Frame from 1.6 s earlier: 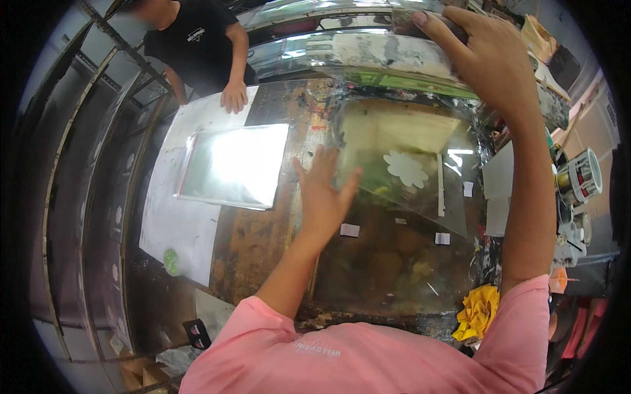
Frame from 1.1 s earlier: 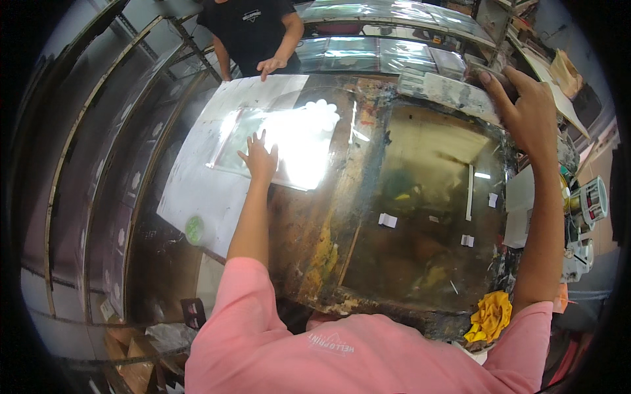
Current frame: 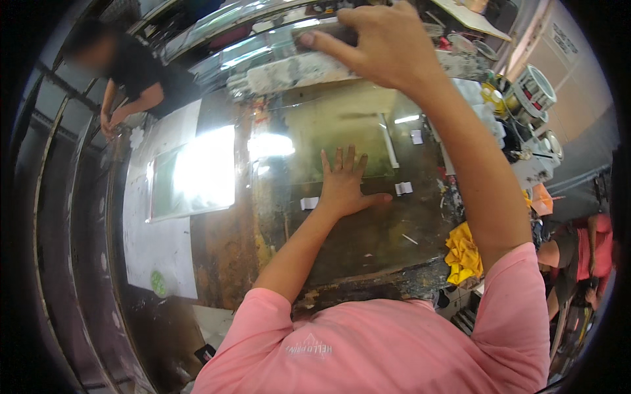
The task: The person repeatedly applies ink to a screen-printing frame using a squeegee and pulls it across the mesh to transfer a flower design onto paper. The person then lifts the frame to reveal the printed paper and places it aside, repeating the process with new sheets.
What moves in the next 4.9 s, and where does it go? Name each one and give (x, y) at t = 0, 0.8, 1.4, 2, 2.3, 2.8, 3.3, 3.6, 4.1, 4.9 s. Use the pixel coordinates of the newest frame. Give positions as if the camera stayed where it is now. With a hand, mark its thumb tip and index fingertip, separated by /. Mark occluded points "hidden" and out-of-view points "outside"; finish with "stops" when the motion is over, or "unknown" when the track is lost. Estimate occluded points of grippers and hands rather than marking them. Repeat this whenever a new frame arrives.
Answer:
screen-printing frame: (340, 71) (338, 48) (330, 49) (339, 83) (354, 131) (354, 140) (350, 131) (350, 130) (325, 81) (307, 57)
wooden squeegee: (340, 35) hidden hidden (340, 49) (370, 173) (352, 111) (354, 106) (369, 178) (346, 43) (337, 17)
clear plastic sheet: (330, 143) (348, 150) (350, 149) (346, 153) hidden hidden hidden hidden (343, 148) (222, 150)
left hand: (387, 201)/(362, 153) (412, 214)/(396, 167) (413, 210)/(394, 167) (280, 123)/(243, 111) (330, 209)/(295, 181) (327, 228)/(292, 197) (332, 221)/(287, 188) (330, 209)/(287, 181) (331, 206)/(282, 174) (187, 175)/(177, 166)
right hand: (307, 40)/(359, 38) outside/(349, 9) (300, 13)/(357, 23) (312, 48)/(357, 39) (357, 188)/(364, 175) (334, 121)/(342, 112) (338, 116)/(346, 108) (357, 186)/(370, 173) (332, 50)/(359, 41) (323, 12)/(362, 13)

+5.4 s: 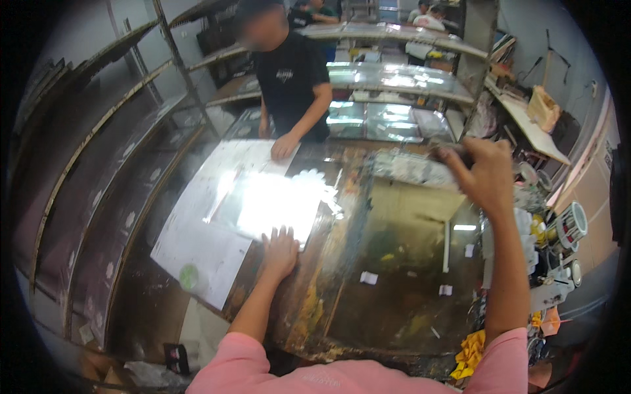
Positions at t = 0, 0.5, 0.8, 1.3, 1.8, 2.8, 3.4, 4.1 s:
screen-printing frame: (434, 172) (451, 169) (443, 173) (447, 166) (447, 169) (418, 233) (419, 230) (436, 221)
wooden squeegee: (458, 154) (455, 145) (458, 143) hidden hidden (421, 267) (428, 186) (441, 239)
clear plastic sheet: (268, 207) (273, 206) (382, 222) (410, 246) (409, 245) hidden hidden hidden
left hand: (296, 242)/(289, 227) (305, 234)/(308, 226) (415, 290)/(405, 251) (447, 313)/(443, 265) (446, 314)/(442, 269) (374, 299)/(357, 257) (378, 297)/(352, 257) (392, 256)/(359, 223)
right hand: (445, 154)/(468, 161) (439, 137)/(459, 142) (433, 144)/(455, 145) (441, 130)/(464, 141) (439, 121)/(465, 133) (410, 277)/(414, 263) (416, 189)/(421, 182) (432, 246)/(447, 234)

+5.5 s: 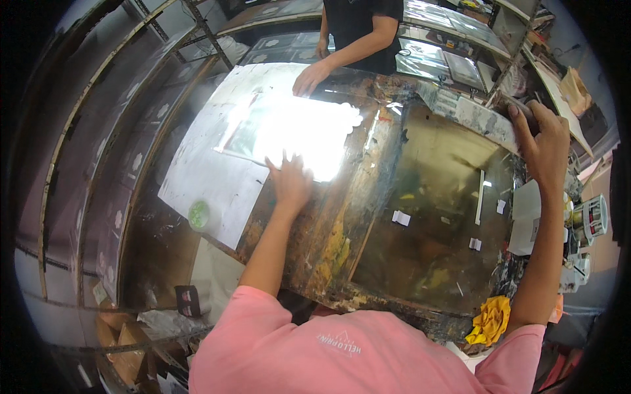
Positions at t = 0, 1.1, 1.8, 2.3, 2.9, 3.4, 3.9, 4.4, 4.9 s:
screen-printing frame: (473, 116) (503, 116) (503, 116) (493, 151) (453, 180) (459, 173) (461, 175) (505, 154) (501, 98)
wooden squeegee: (521, 112) hidden hidden (510, 133) (452, 221) (469, 122) (455, 225) (509, 130) (517, 75)
clear plastic sheet: (281, 138) (451, 184) (451, 187) (459, 190) (459, 190) (459, 190) (459, 190) (459, 190) (458, 164)
left hand: (309, 167)/(296, 150) (476, 261)/(475, 213) (477, 266)/(479, 218) (446, 161)/(411, 122) (403, 245)/(386, 195) (406, 243)/(387, 190) (405, 233)/(385, 188) (422, 194)/(387, 148) (401, 168)/(382, 144)
right hand: (514, 99)/(531, 112) (507, 84)/(520, 102) (508, 72)/(528, 103) (494, 120)/(512, 111) (437, 231)/(449, 218) (456, 122)/(464, 119) (439, 229)/(453, 222) (497, 129)/(510, 132) (514, 73)/(520, 78)

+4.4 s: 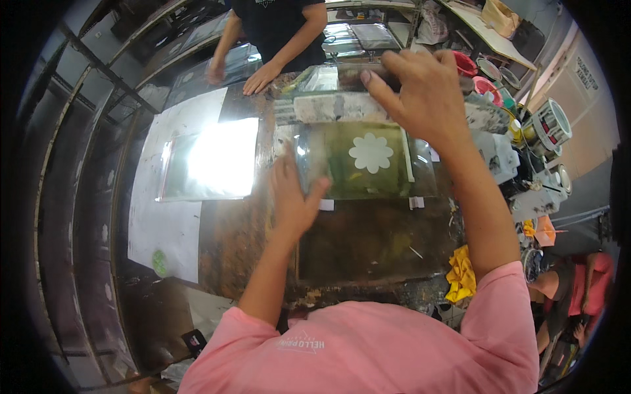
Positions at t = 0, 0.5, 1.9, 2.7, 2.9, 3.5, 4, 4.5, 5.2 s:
screen-printing frame: (389, 103) (363, 50) (382, 68) (372, 53) (377, 60) (372, 65) (366, 73) (374, 113) (373, 146)
wooden squeegee: (385, 77) (373, 16) (378, 41) hidden hidden hidden hidden (390, 81) (380, 140)
clear plastic sheet: (365, 158) (351, 134) (205, 67) hidden hidden hidden hidden hidden hidden
clear plastic sheet: (209, 163) (209, 163) (210, 161) (367, 158) (367, 158) (368, 159) (364, 159) (362, 166) hidden
left hand: (331, 177)/(285, 146) (306, 159)/(283, 143) (270, 177)/(265, 172) (425, 228)/(408, 179) (424, 228)/(410, 177) (425, 225)/(409, 176) (423, 228)/(409, 185) (320, 143)/(297, 125) (337, 231)/(309, 195)
right hand: (365, 83)/(390, 78) (362, 17)/(384, 17) (360, 39)/(389, 43) (344, 16)/(373, 26) (345, 8)/(391, 25) (345, 18)/(387, 31) (347, 15)/(392, 23) (361, 85)/(387, 57) (366, 150)/(371, 139)

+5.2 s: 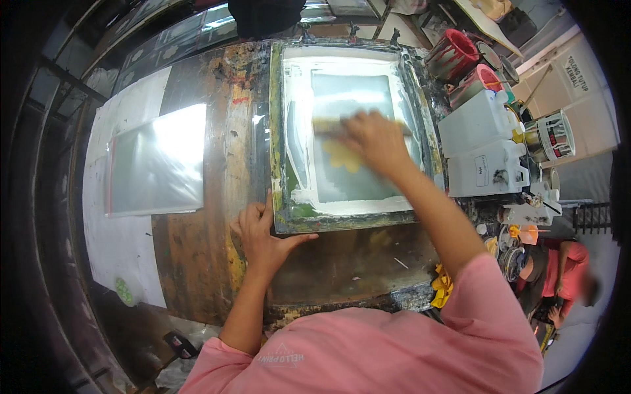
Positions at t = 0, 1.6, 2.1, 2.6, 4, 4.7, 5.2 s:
screen-printing frame: (350, 136) (398, 19) (340, 41) (334, 29) (406, 33) (395, 34) (370, 30)
wooden squeegee: (360, 128) hidden outside outside hidden hidden hidden
clear plastic sheet: hidden (345, 149) (222, 127) (194, 103) hidden hidden hidden
clear plastic sheet: (158, 164) (158, 164) (158, 164) (161, 163) (338, 153) stops
left hand: (309, 238)/(273, 199) (314, 212)/(276, 173) (167, 164)/(153, 143) (189, 192)/(189, 184) (410, 235)/(392, 177) (407, 228)/(376, 172) (410, 227)/(383, 175)
right hand: (342, 141)/(348, 126) outside outside/(425, 0) outside/(434, 7) outside outside outside

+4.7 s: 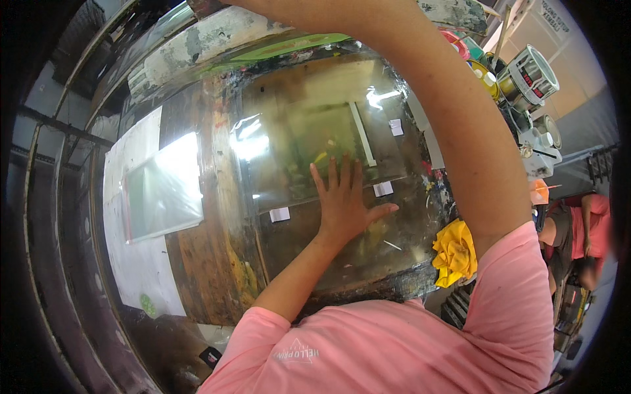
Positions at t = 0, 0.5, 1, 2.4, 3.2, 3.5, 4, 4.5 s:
screen-printing frame: (271, 39) (264, 42) (282, 47) (317, 130) (288, 86) (262, 27) (250, 58) (251, 47)
wooden squeegee: hidden hidden (276, 2) (316, 75) (286, 45) outside (273, 5) outside
clear plastic sheet: (315, 150) (315, 153) (307, 154) (307, 154) (307, 154) (305, 146) (211, 142) (193, 129)
left hand: (394, 209)/(354, 161) (398, 208)/(361, 162) (327, 172)/(283, 141) (309, 232)/(252, 199) (302, 204)/(238, 169) (297, 195)/(256, 167) (176, 187)/(161, 176) (203, 204)/(193, 193)
right hand: outside outside (255, 11)/outside (301, 90)/(310, 79) (263, 62)/(304, 38) outside (253, 11)/outside (250, 1)/outside

